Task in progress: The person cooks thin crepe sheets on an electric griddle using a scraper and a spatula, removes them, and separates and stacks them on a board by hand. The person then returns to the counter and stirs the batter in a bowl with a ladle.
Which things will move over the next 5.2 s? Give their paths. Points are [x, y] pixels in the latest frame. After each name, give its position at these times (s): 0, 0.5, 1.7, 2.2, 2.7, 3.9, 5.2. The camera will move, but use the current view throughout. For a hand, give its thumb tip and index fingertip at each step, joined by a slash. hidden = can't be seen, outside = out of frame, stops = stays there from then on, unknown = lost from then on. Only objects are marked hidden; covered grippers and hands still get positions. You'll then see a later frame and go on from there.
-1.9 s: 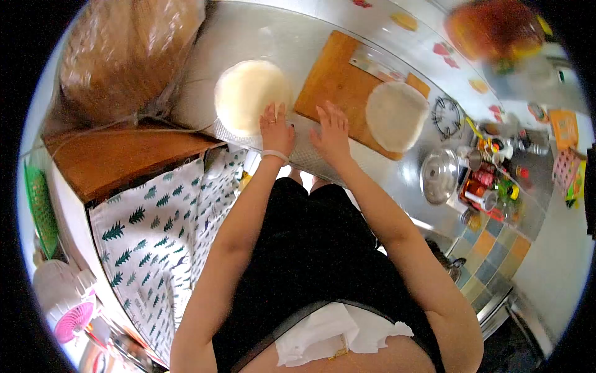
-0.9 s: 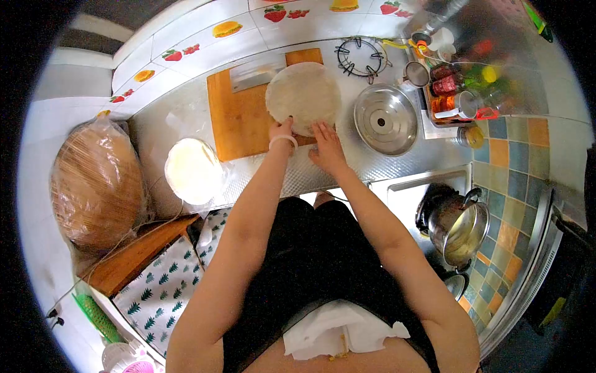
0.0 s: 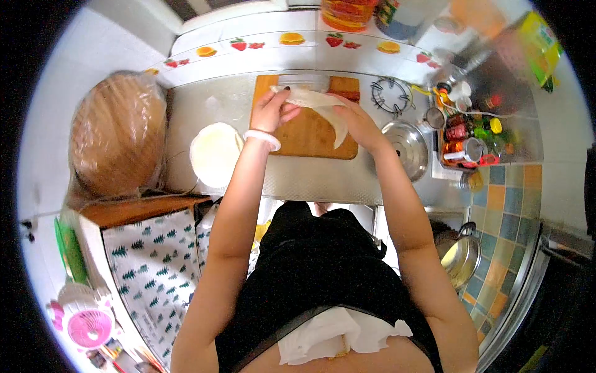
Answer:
thin round crepe: [314, 103] [286, 148] [273, 109] [267, 115] stops
left hand: [286, 92]/[290, 91] [261, 169]/[277, 163] [247, 139]/[241, 132] [248, 130]/[244, 127] [314, 198]/[314, 183] outside outside
right hand: [334, 111]/[326, 98] [304, 122]/[285, 127] [293, 155]/[288, 155] [309, 197]/[302, 190] [354, 280]/[347, 265] unknown

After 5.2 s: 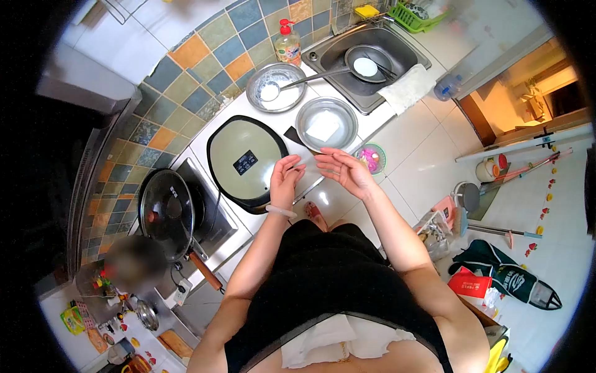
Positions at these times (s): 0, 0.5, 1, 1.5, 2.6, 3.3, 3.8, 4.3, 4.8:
steel batter bowl: [276, 88] [276, 88] [276, 89] [263, 77] [212, 136] [214, 133] [205, 131] [200, 134] [202, 136]
long metal ladle: [305, 79] [305, 79] [302, 88] [286, 78] [266, 126] [256, 109] [260, 119] [263, 127] [256, 118]
left hand: [295, 170]/[294, 156] [285, 119]/[282, 120] [284, 110]/[286, 110] [278, 104]/[275, 102] [244, 170]/[225, 163] [242, 169]/[221, 164] [235, 163]/[213, 161] [230, 165]/[206, 165] [231, 166]/[207, 167]
right hand: [337, 153]/[323, 150] [318, 93]/[309, 89] [325, 81]/[321, 73] [327, 69]/[319, 63] [318, 117]/[297, 116] [310, 103]/[291, 98] [310, 115]/[292, 109] [311, 122]/[293, 116] [303, 117]/[286, 111]

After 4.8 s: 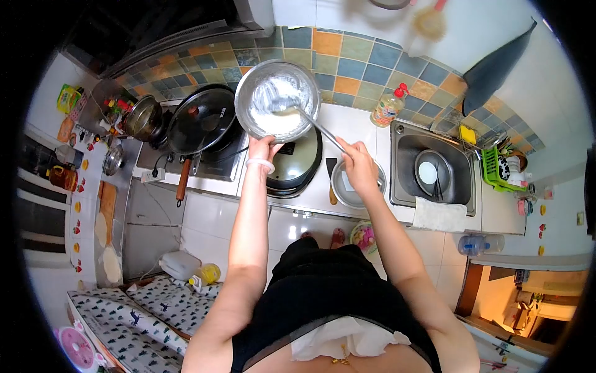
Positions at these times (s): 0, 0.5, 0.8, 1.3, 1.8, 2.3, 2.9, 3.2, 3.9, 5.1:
steel batter bowl: [277, 101] [280, 107] [280, 111] [287, 113] [291, 111] [311, 112] [355, 117] stops
long metal ladle: [320, 128] [323, 116] [327, 132] [329, 140] [333, 137] [343, 137] [381, 147] [377, 145] [370, 154] [375, 156]
left hand: [274, 138]/[260, 121] [274, 142]/[261, 127] [274, 145]/[260, 130] [277, 143]/[262, 127] [282, 142]/[272, 130] [302, 143]/[290, 129] [344, 143]/[336, 134] [345, 138]/[339, 133] [348, 139]/[343, 133] [322, 182]/[308, 163]
right hand: [345, 156]/[340, 141] [346, 146]/[340, 131] [353, 157]/[345, 145] [354, 162]/[346, 150] [356, 159]/[351, 146] [365, 164]/[361, 149] [395, 171]/[394, 157] [391, 166]/[390, 154] [381, 172]/[383, 164] [347, 171]/[345, 160]

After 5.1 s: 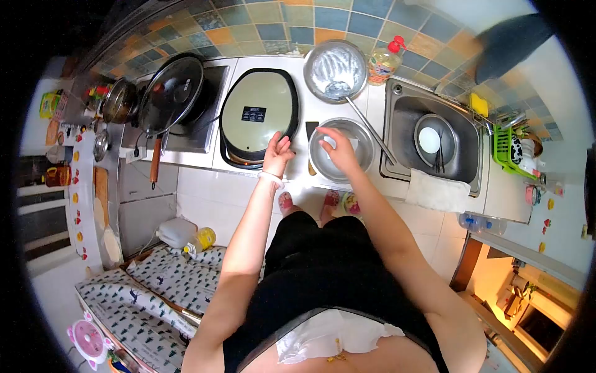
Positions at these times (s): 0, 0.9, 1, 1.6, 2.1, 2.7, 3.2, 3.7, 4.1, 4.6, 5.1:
green electric griddle lid: [258, 112] [260, 112] [259, 112] [251, 92] [255, 48] [265, 36] [258, 43] stops
black spatula with wooden handle: [311, 148] [311, 148] [311, 148] [311, 148] [311, 148] [311, 148] [311, 148] [311, 148] [294, 144] [249, 154] [229, 162]
left hand: [292, 155]/[278, 132] [242, 172]/[243, 163] [242, 171]/[242, 162] [224, 122]/[219, 112] [241, 16]/[238, 8] outside [250, 108]/[257, 84] unknown
right hand: [321, 143]/[319, 130] [247, 172]/[244, 160] [247, 170]/[242, 159] [264, 131]/[267, 114] [293, 139]/[296, 124] [299, 149]/[301, 134] [288, 167]/[288, 151] [299, 170]/[306, 155] [291, 165]/[306, 151] [254, 173]/[259, 160] [232, 171]/[238, 165]

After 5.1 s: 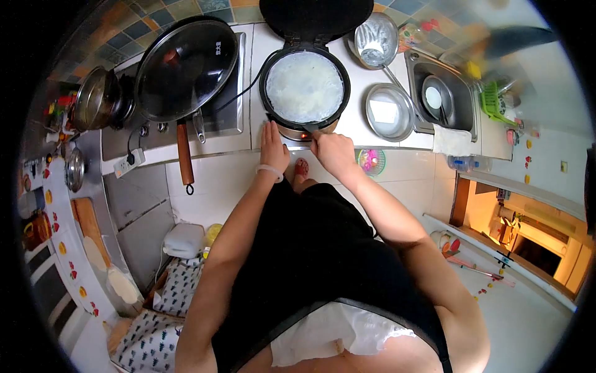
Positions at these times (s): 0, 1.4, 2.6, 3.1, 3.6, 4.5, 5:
black spatula with wooden handle: [314, 133] [285, 122] [277, 124] [276, 118] [296, 129] [327, 125] [340, 114]
right hand: [317, 143]/[318, 136] [287, 133]/[292, 133] [272, 146]/[282, 134] [270, 143]/[278, 129] [287, 148]/[297, 137] [320, 140]/[328, 129] [335, 131]/[340, 117]

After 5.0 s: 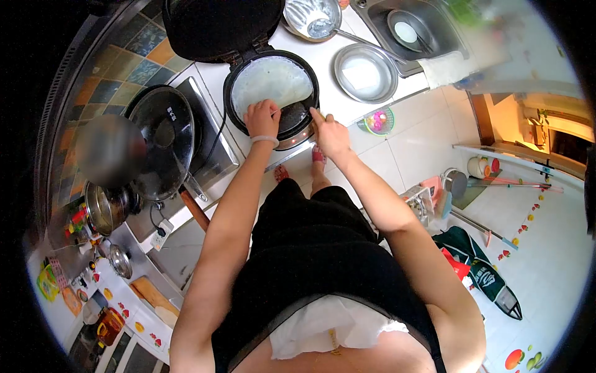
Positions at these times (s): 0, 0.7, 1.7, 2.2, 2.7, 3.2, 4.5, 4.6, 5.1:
black spatula with wooden handle: [311, 109] [295, 108] [282, 139] [272, 121] [277, 90] [287, 84] [286, 114] [289, 115] [306, 139]
thin round crepe: [270, 85] [269, 83] [263, 83] [260, 78] [261, 73] [257, 66] [263, 90] [267, 88] [264, 107]
left hand: [277, 113]/[274, 110] [270, 109]/[267, 106] [271, 106]/[267, 105] [263, 98]/[260, 95] [255, 88]/[252, 88] [242, 85]/[238, 84] [248, 88]/[244, 85] [253, 85]/[250, 83] [297, 139]/[297, 128]
right hand: [317, 126]/[315, 109] [300, 121]/[295, 105] [288, 152]/[293, 140] [270, 132]/[276, 120] [279, 100]/[285, 92] [293, 95]/[301, 89] [291, 125]/[298, 116] [296, 126]/[302, 118] [309, 150]/[311, 142]

